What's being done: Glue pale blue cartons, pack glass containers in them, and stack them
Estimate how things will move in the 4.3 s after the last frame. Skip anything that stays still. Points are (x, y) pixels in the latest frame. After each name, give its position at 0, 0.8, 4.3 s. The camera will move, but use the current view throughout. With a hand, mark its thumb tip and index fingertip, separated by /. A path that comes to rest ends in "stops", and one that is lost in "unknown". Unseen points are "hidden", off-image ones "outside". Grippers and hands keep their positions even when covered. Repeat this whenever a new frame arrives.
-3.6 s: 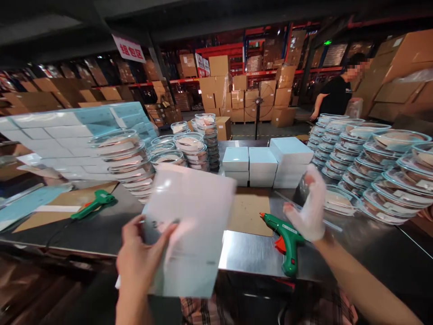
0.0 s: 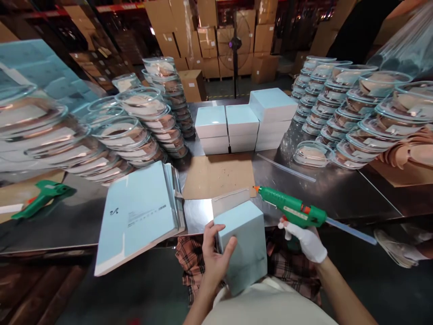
pale blue carton: (242, 242) (249, 251) (239, 218)
round lidded glass container: (312, 154) (312, 154) (243, 223)
left hand: (231, 236)/(222, 228) (229, 236)/(215, 221) (224, 241)/(223, 224)

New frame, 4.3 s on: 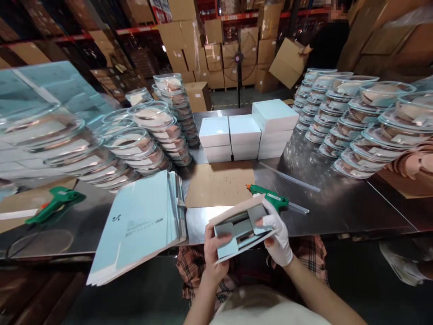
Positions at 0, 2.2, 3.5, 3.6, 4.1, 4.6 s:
pale blue carton: (240, 229) (246, 252) (249, 259) (250, 259) (245, 255) (243, 174)
green hot glue gun: (271, 197) (289, 227) (267, 194) stops
left hand: (224, 254)/(224, 235) (238, 240)/(233, 233) (235, 236)/(235, 236) (232, 234)/(235, 234) (222, 226)/(224, 227) (197, 222)/(183, 207)
right hand: (260, 229)/(257, 221) (283, 236)/(283, 237) (262, 242)/(252, 232) (263, 240)/(255, 229) (263, 233)/(259, 214) (246, 197)/(244, 182)

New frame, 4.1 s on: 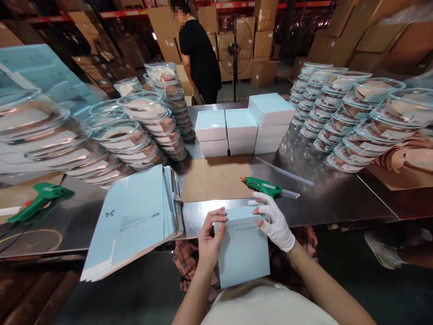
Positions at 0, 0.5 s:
pale blue carton: (243, 246) (240, 169)
left hand: (220, 220)/(222, 221) (195, 216)/(180, 202)
right hand: (260, 226)/(256, 208) (243, 191)/(241, 177)

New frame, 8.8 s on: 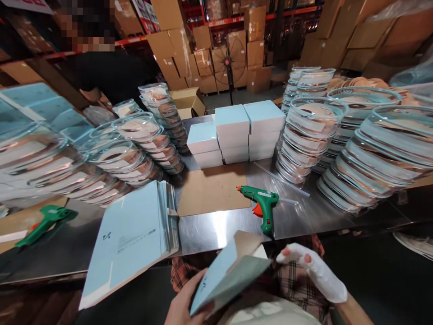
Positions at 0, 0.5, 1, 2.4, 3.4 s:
pale blue carton: (229, 274) (255, 246) (253, 255) (248, 259) (240, 263)
green hot glue gun: (261, 202) (261, 202) (261, 202) (259, 269) (279, 200)
left hand: (215, 302)/(213, 272) (240, 286)/(226, 242) unknown
right hand: (295, 256)/(279, 246) (281, 256)/(274, 219) (267, 247)/(269, 232) (262, 266)/(259, 264) (275, 210)/(269, 212)

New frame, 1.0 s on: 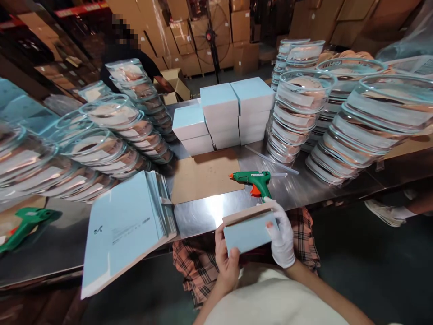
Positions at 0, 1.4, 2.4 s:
pale blue carton: (249, 230) (244, 233) (237, 238)
green hot glue gun: (253, 181) (255, 238) (272, 177)
right hand: (262, 221)/(263, 208) (257, 237)/(255, 236) (268, 188)/(262, 191)

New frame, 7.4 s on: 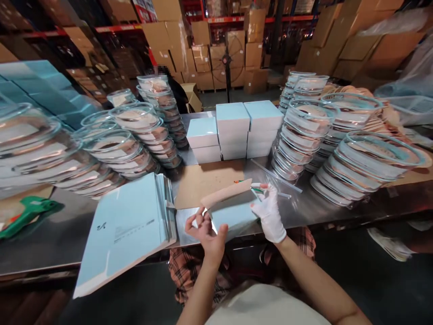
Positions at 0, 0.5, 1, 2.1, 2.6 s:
pale blue carton: (232, 211) (233, 210) (232, 214) (240, 251) (244, 251)
left hand: (222, 227)/(210, 213) (232, 235)/(212, 219) (224, 230)/(220, 219) (225, 237)/(221, 230) (238, 233)/(232, 224)
right hand: (249, 203)/(255, 187) (261, 197)/(256, 189) (254, 200)/(257, 193) (263, 206)/(264, 207) unknown

